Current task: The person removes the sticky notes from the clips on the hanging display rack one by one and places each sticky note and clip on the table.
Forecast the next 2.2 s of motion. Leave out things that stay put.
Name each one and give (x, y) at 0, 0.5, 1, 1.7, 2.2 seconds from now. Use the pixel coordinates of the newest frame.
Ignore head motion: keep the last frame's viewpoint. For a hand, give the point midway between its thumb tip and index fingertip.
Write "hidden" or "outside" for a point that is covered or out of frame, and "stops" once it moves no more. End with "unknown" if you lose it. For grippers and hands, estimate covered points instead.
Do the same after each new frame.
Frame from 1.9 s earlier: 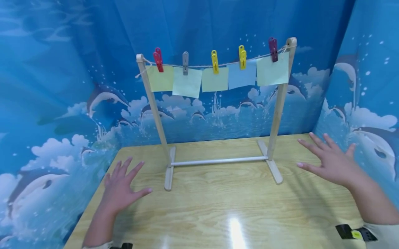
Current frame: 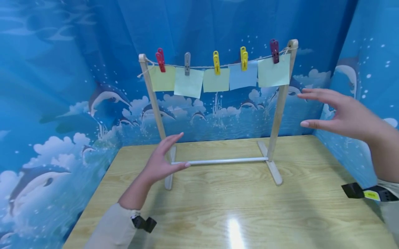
left hand: (186, 149) (200, 141) (219, 133) (239, 125) (244, 120)
right hand: (300, 111) (298, 93) (294, 73) (289, 52) (285, 40)

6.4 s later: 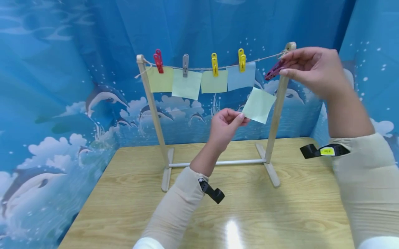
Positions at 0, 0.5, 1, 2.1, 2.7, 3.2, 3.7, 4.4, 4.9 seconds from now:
pale green sticky note: (259, 105) (253, 120) (238, 130) (212, 148) (193, 157) (176, 163) (164, 167) (155, 169) (150, 166)
purple clothespin: (275, 70) (274, 90) (271, 105) (268, 138) (274, 146) (280, 148) (288, 152) (293, 155) (294, 157)
left hand: (244, 115) (234, 122) (220, 130) (194, 147) (175, 159) (159, 166) (148, 172) (141, 173) (138, 173)
right hand: (282, 64) (282, 85) (280, 102) (275, 137) (282, 145) (288, 146) (295, 152) (298, 156) (299, 158)

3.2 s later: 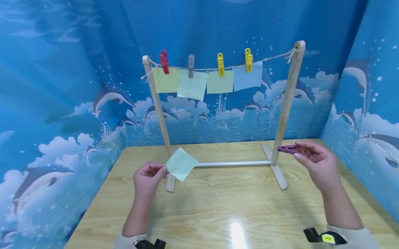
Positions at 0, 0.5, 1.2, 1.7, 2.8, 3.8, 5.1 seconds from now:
pale green sticky note: (181, 164) (168, 167) (159, 168) (155, 165) (153, 164) (157, 164) (159, 164)
purple clothespin: (288, 149) (296, 154) (301, 157) (301, 159) (301, 160) (299, 161) (295, 165)
left hand: (165, 166) (154, 172) (147, 173) (144, 173) (144, 171) (147, 170) (149, 172)
right hand: (296, 148) (303, 154) (306, 159) (307, 160) (304, 163) (305, 164) (298, 167)

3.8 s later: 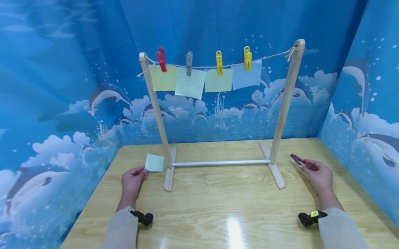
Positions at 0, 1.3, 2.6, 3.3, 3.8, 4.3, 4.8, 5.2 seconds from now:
left hand: (145, 169) (146, 171) (150, 167) (164, 156) (173, 148) (187, 137) (198, 126) (207, 121)
right hand: (302, 163) (296, 166) (298, 152) (289, 141) (283, 131) (279, 117) (276, 101) (273, 87)

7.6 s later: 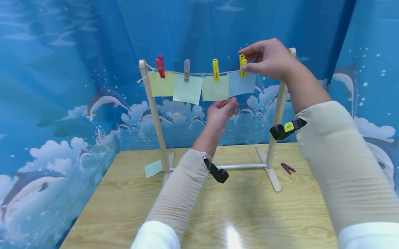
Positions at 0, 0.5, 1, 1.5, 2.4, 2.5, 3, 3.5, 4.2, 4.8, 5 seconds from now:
blue sticky note: (242, 83) (241, 84) (243, 89) (248, 106) (236, 126) (234, 126) (224, 134) (212, 140) (196, 153) (180, 162) (173, 163)
yellow clothespin: (243, 66) (244, 68) (244, 68) (246, 59) (250, 83) (251, 86) (253, 104) (257, 119) (266, 136) (277, 147) (281, 150)
left hand: (235, 97) (233, 97) (236, 100) (237, 112) (224, 123) (222, 124) (213, 132) (201, 137) (184, 148) (167, 157) (161, 159)
right hand: (241, 59) (244, 62) (246, 62) (249, 52) (253, 81) (254, 83) (258, 103) (261, 118) (271, 137) (282, 147) (286, 151)

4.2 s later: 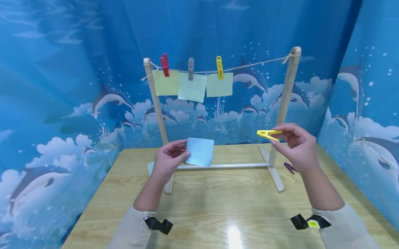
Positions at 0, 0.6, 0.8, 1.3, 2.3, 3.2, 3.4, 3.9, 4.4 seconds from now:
blue sticky note: (199, 151) (183, 159) (177, 161) (163, 165) (151, 176) (154, 179) (156, 180) stops
yellow clothespin: (269, 135) (280, 146) (284, 149) (294, 157) (296, 167) (295, 176) stops
left hand: (187, 146) (171, 155) (165, 157) (151, 164) (140, 177) (145, 180) stops
right hand: (274, 136) (285, 146) (289, 150) (297, 158) (298, 169) (298, 179) stops

